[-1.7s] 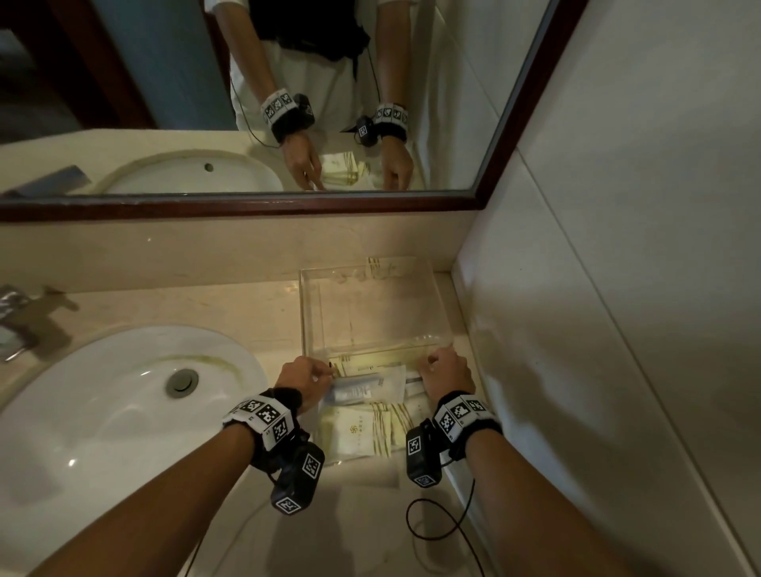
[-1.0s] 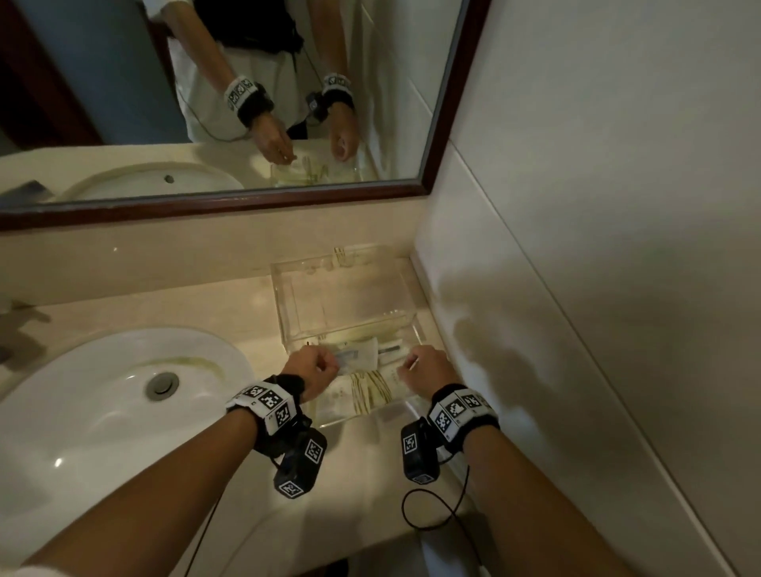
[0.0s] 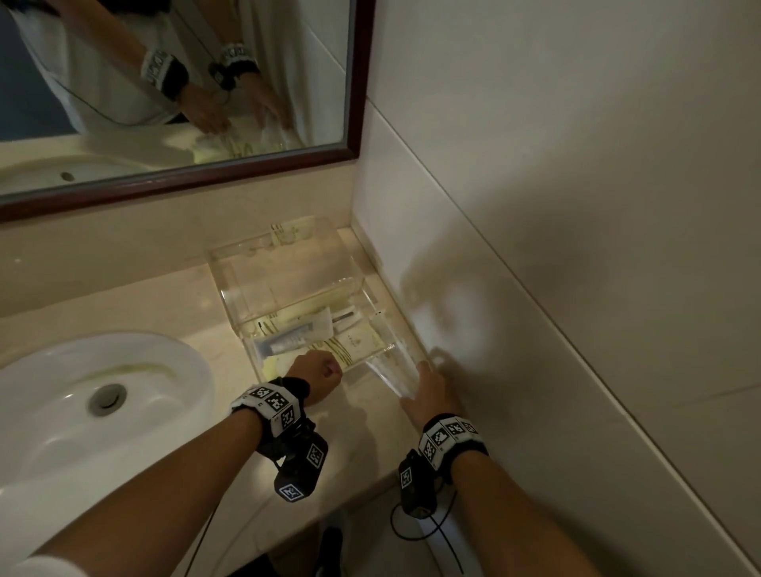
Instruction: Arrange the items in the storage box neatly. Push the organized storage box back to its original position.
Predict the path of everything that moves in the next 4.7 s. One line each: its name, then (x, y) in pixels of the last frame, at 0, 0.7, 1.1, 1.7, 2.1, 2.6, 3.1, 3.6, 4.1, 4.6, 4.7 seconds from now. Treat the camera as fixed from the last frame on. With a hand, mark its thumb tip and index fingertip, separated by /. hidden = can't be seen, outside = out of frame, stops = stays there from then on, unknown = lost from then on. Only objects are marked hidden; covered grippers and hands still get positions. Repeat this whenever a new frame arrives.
long white wrapped toiletry packet: (397, 350) (402, 348) (403, 327) (314, 350) (302, 342) (309, 326) (306, 318) (301, 300) stops
left hand: (336, 372)/(337, 374) (341, 370)/(343, 372) (339, 365)/(341, 366) (276, 354)/(264, 327) (255, 352)/(250, 350) (253, 347)/(254, 343) (266, 342)/(262, 334) (259, 328)/(260, 323) (264, 333)/(267, 332) (264, 335)/(262, 333) (266, 332)/(260, 332)
right hand: (404, 398)/(415, 371) (414, 372)/(417, 372) (409, 349)/(411, 351) (350, 356)/(354, 366) (342, 335)/(346, 326) (351, 312)/(365, 293) (343, 309)/(350, 295) (335, 290)/(346, 283) (344, 306)/(348, 305) (349, 308)/(345, 299) (352, 308)/(347, 294)

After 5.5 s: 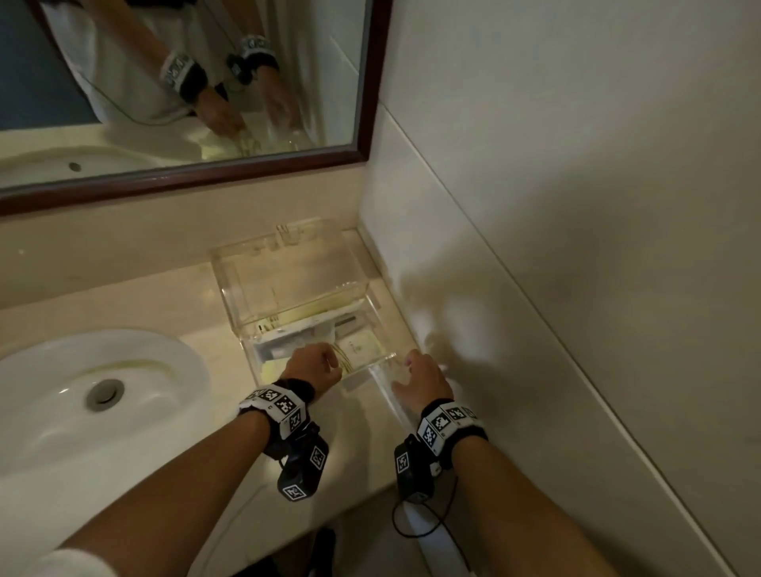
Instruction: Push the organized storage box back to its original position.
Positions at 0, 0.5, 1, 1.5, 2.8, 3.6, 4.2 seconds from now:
long white wrapped toiletry packet: (391, 390) (396, 398) (422, 389) (352, 344) (286, 336) (293, 337) (296, 336)
left hand: (339, 370)/(336, 369) (357, 389)/(356, 388) (365, 378)/(364, 378) (339, 351)/(322, 314) (256, 352)/(243, 358) (266, 357)/(256, 356) (294, 363)/(270, 332)
right hand: (396, 383)/(402, 368) (403, 417)/(408, 402) (409, 395)/(419, 384) (374, 350)/(374, 345) (352, 324)/(333, 321) (337, 326)/(329, 328) (315, 350)/(321, 313)

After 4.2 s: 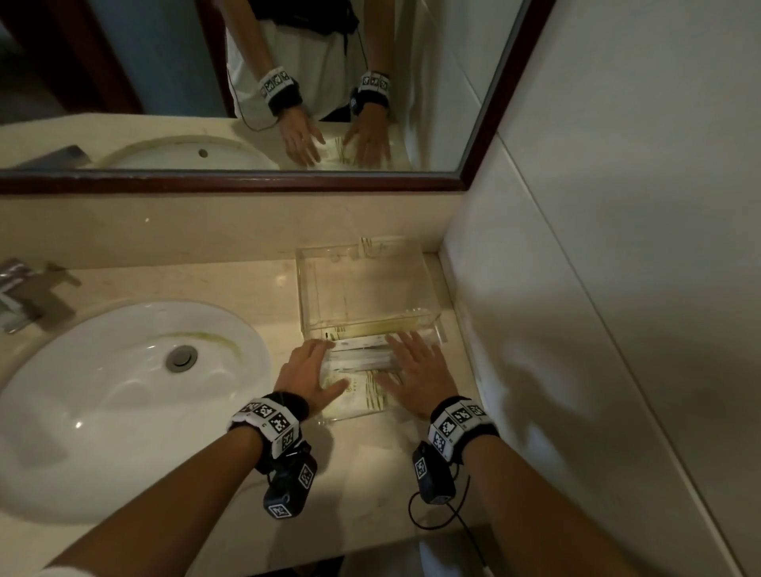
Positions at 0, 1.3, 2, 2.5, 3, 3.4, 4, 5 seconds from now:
left hand: (352, 381)/(335, 343) (362, 377)/(347, 340) (357, 376)/(347, 342) (343, 416)/(316, 360) (335, 426)/(321, 379) (331, 422)/(319, 399) (327, 419)/(317, 398) (326, 407)/(315, 387)
right hand: (375, 373)/(387, 334) (361, 379)/(375, 331) (366, 377)/(379, 334) (436, 383)/(449, 349) (446, 391)/(454, 360) (448, 393)/(456, 371) (449, 391)/(451, 374) (447, 378)/(446, 365)

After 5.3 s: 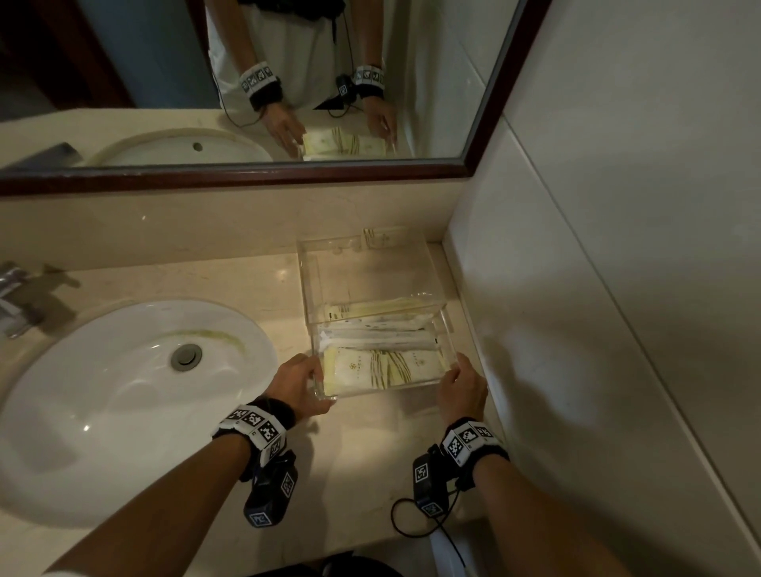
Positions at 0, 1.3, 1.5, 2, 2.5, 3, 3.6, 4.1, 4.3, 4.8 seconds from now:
clear acrylic storage box tray: (379, 349) (375, 323) (374, 316) (373, 311) (376, 324) stops
small cream sachet with gold stripes: (358, 369) (358, 369) (358, 369) (358, 369) (358, 369) (353, 337) (353, 333) (393, 323) (401, 324) (400, 320)
left hand: (334, 403)/(323, 382) (334, 374)/(318, 349) (335, 368)/(316, 329) (338, 360)/(318, 349) (347, 378)/(318, 364) (346, 372)/(328, 348) (341, 367)/(331, 346) (351, 364)/(349, 343) (350, 363)/(351, 346) (345, 363)/(342, 348)
right hand: (456, 367)/(457, 352) (448, 340)/(446, 327) (445, 334)/(443, 320) (443, 335)/(441, 317) (442, 347)/(444, 331) (361, 361)/(357, 351) (359, 356)/(364, 344) (423, 328)/(420, 323) (433, 333)/(429, 327) (394, 341)/(411, 336)

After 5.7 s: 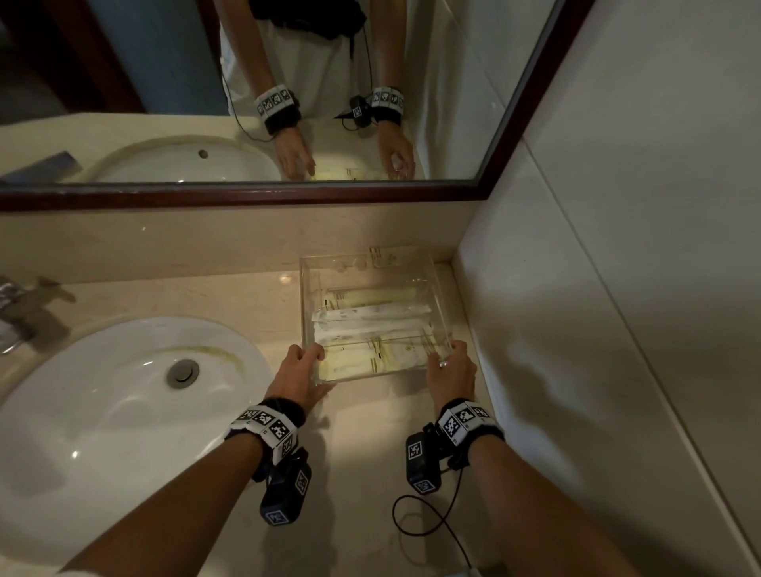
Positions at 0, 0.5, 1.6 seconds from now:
clear acrylic storage box tray: (373, 334) (371, 312) (371, 301)
left hand: (334, 385)/(322, 361) (331, 360)/(310, 338) (323, 345)/(316, 337)
right hand: (433, 354)/(447, 344) (427, 352)/(448, 320) (422, 324)/(427, 310)

